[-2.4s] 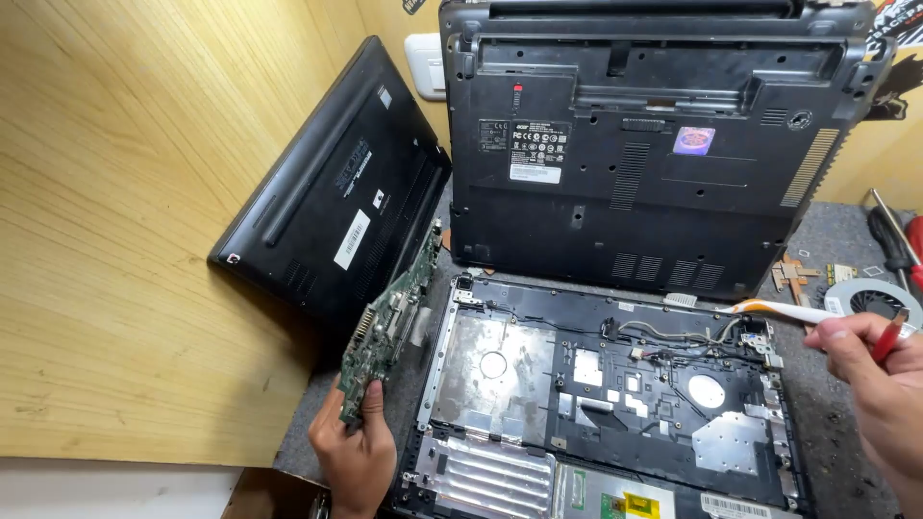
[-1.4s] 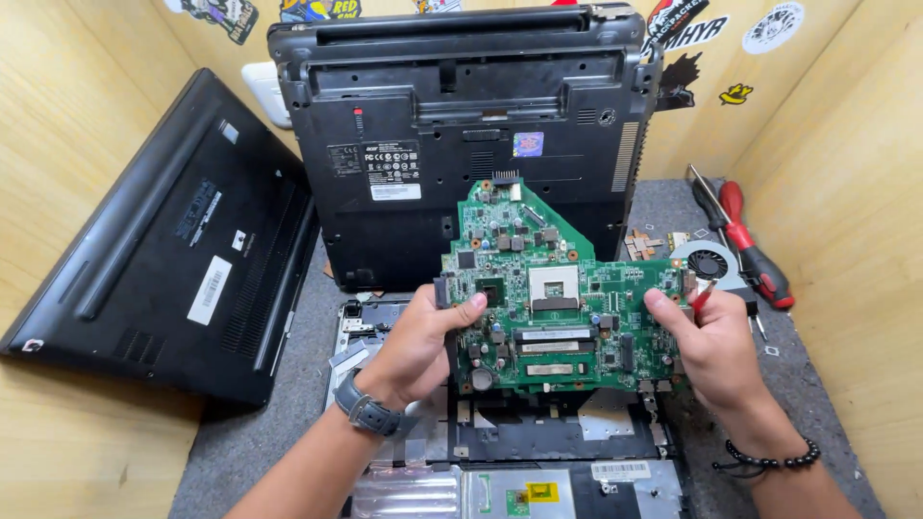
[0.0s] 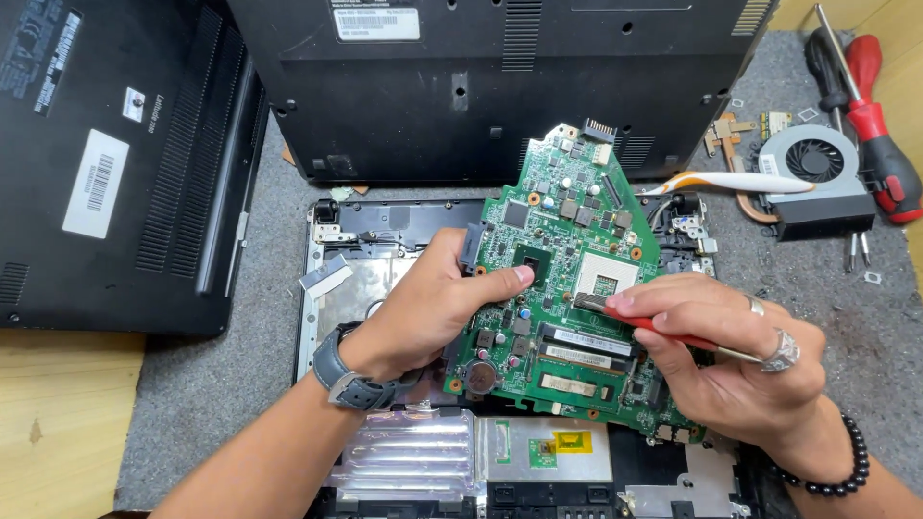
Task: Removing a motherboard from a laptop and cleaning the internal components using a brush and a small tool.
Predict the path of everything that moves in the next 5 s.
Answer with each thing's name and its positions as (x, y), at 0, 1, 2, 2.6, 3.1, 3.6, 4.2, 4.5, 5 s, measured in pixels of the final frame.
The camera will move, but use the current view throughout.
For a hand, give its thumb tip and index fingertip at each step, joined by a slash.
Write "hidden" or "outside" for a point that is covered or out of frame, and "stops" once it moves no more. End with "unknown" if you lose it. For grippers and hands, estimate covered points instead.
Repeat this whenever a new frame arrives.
small red-handled tool: (671, 332) (681, 322) (799, 361) (624, 312) (612, 312) (600, 316) (645, 326) (664, 336) (695, 353)
white U-shaped socket cover: (607, 274) (607, 274) (607, 274) (607, 274) (607, 274) (607, 274) (615, 271) (648, 293) (646, 364)
left hand: (523, 274)/(496, 257) (523, 275)/(499, 252) (522, 275)/(494, 257) (527, 285)/(496, 251) (532, 289)/(524, 273) (527, 306)/(499, 300) (522, 297)/(488, 279) (521, 299)/(493, 281) (523, 300)/(508, 285)
right hand: (640, 329)/(656, 319) (648, 320)/(667, 311) (713, 296)/(718, 320) (631, 301)/(618, 292) (620, 311)/(629, 318) (608, 303)/(665, 379) (626, 318)/(632, 308) (720, 293)/(704, 258) (621, 396)/(666, 318)

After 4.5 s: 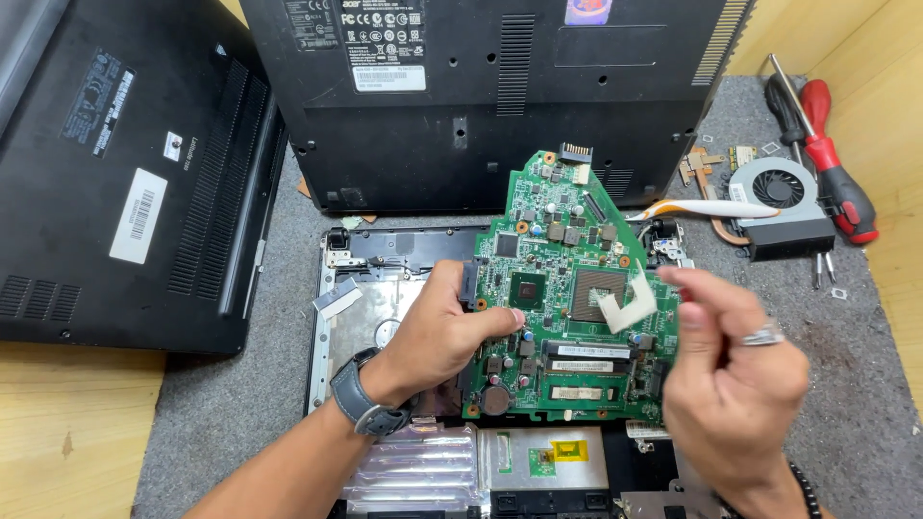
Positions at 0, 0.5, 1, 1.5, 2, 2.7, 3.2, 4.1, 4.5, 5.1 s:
green laptop motherboard: (580, 303) (582, 302) (580, 305) (580, 307) (586, 312) (569, 293) (553, 294) (587, 319) (596, 325) (591, 314)
small red-handled tool: (647, 345) (676, 360) (664, 397) (636, 461) (649, 442) (531, 349) (290, 292) (780, 171) (704, 310) (694, 305)
white U-shaped socket cover: (629, 304) (632, 370) (620, 415) (612, 432) (611, 442) (483, 348) (288, 272) (298, 279) stops
small strip of silver tape: (337, 298) (337, 298) (337, 298) (337, 298) (337, 298) (337, 298) (290, 293) (258, 275) stops
left hand: (519, 315)/(492, 299) (520, 314)/(506, 302) (517, 315)/(501, 291) (520, 315)/(497, 320) (522, 317)/(492, 325) (518, 323)/(481, 329) (420, 255)/(439, 251) (523, 320)/(489, 317) (533, 319)/(483, 328) (536, 322)/(494, 332)
right hand: (691, 303)/(676, 274) (611, 402)/(648, 328) (625, 426)/(639, 365) (629, 446)/(627, 438) (622, 465)/(636, 431) (504, 377)/(526, 379) (328, 288)/(357, 304) (754, 188)/(749, 174) (691, 320)/(716, 302) (684, 303)/(718, 295)

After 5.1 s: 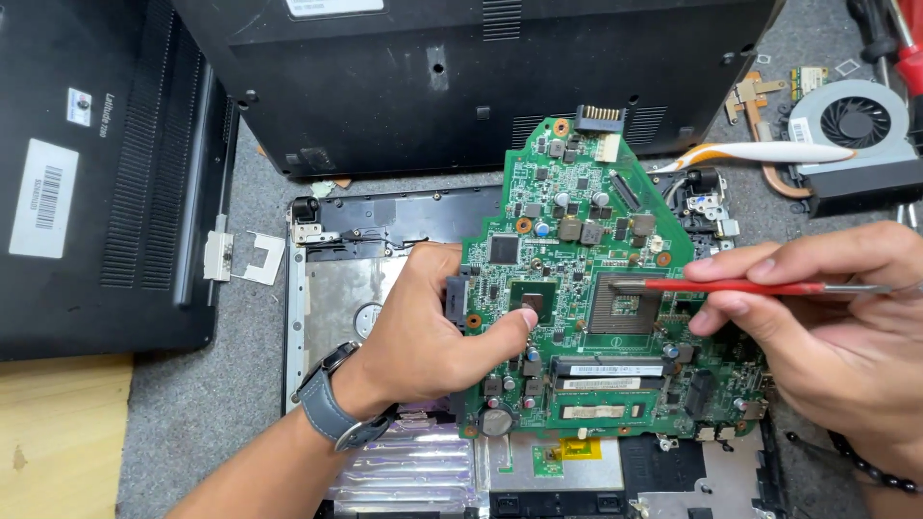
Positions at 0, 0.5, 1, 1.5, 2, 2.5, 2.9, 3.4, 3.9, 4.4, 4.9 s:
green laptop motherboard: (603, 303) (601, 305) (601, 303) (602, 305) (602, 305) (581, 307) (597, 322) stops
small red-handled tool: (736, 287) (721, 311) (710, 335) (752, 281) (754, 279) (799, 343) (805, 323) (702, 310) (652, 324) (615, 349) (616, 343)
left hand: (534, 313)/(484, 326) (532, 314)/(496, 328) (533, 316)/(488, 329) (532, 315)/(496, 330) (530, 314)/(496, 328) (494, 282)/(480, 283) (526, 307)/(483, 336) (525, 305)/(476, 337) (525, 307)/(479, 336) stops
right hand: (722, 283)/(770, 275) (695, 319)/(735, 303) (686, 344)/(717, 328) (735, 276)/(785, 277) (737, 279)/(788, 271) (828, 345)/(858, 309) (815, 347)/(831, 325) (715, 312)/(668, 295) (714, 326)/(660, 304) (678, 350)/(626, 331) (685, 342)/(630, 331)

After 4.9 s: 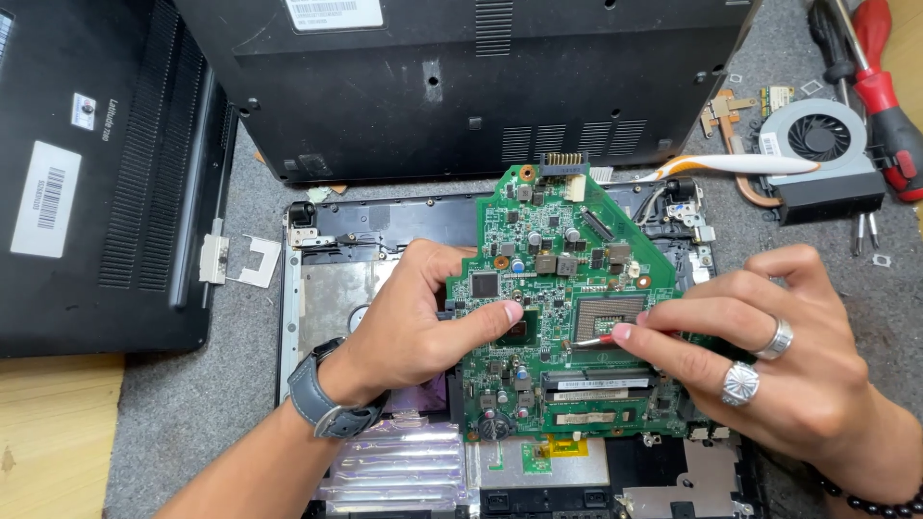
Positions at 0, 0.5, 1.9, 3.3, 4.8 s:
small red-handled tool: (609, 339) (649, 309) (715, 300) (631, 309) (613, 375)
left hand: (523, 305)/(486, 333) (521, 307)/(481, 334) (519, 306)/(473, 332) (519, 306)/(458, 333) (521, 306)/(495, 340)
right hand: (673, 337)/(622, 327) (669, 317)/(642, 299) (693, 283)/(677, 290) (683, 296)/(656, 294) (684, 365)/(633, 346)

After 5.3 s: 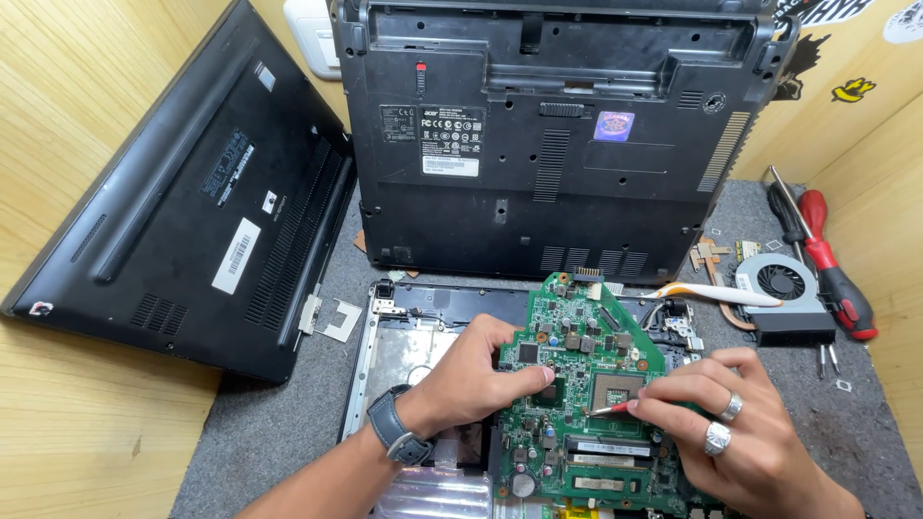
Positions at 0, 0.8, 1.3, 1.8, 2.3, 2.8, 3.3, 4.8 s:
small red-handled tool: (623, 408) (654, 398) (694, 334) (672, 346) stops
white and orange toothbrush: (717, 293) (717, 293) (717, 293) (715, 303) (768, 275) (702, 353) (691, 367) (702, 378)
left hand: (558, 371)/(509, 387) (555, 371)/(511, 390) (556, 371)/(529, 396) (555, 371)/(521, 393) (554, 370)/(538, 396) (553, 368)/(524, 392) (552, 368)/(525, 395) (552, 367)/(516, 390)
right hand: (673, 417)/(637, 409) (680, 396)/(669, 409) (723, 333)/(705, 325) (715, 319)/(702, 286) (772, 287)/(765, 269) (702, 367)/(708, 339) (703, 360)/(718, 357) (717, 372)/(750, 366)

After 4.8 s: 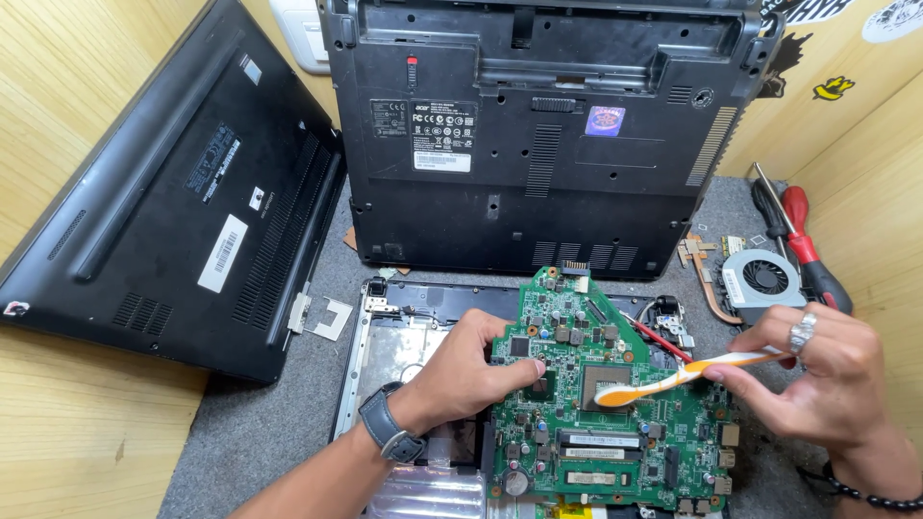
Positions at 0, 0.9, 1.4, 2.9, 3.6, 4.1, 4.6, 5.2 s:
white and orange toothbrush: (692, 372) (687, 366) (672, 370) (707, 366) (723, 345) (743, 322) (724, 331) (699, 357)
left hand: (545, 363)/(510, 387) (546, 363)/(498, 379) (542, 363)/(513, 386) (542, 364)/(492, 376) (543, 365)/(502, 384) (543, 365)/(498, 381) (541, 365)/(492, 380) (543, 365)/(502, 382)
right hand: (706, 366)/(738, 360) (698, 362)/(730, 355) (674, 370)/(708, 363) (711, 366)/(748, 358) (732, 341)/(766, 343) (755, 319)/(792, 324) (737, 328)/(767, 332) (709, 351)/(748, 352)

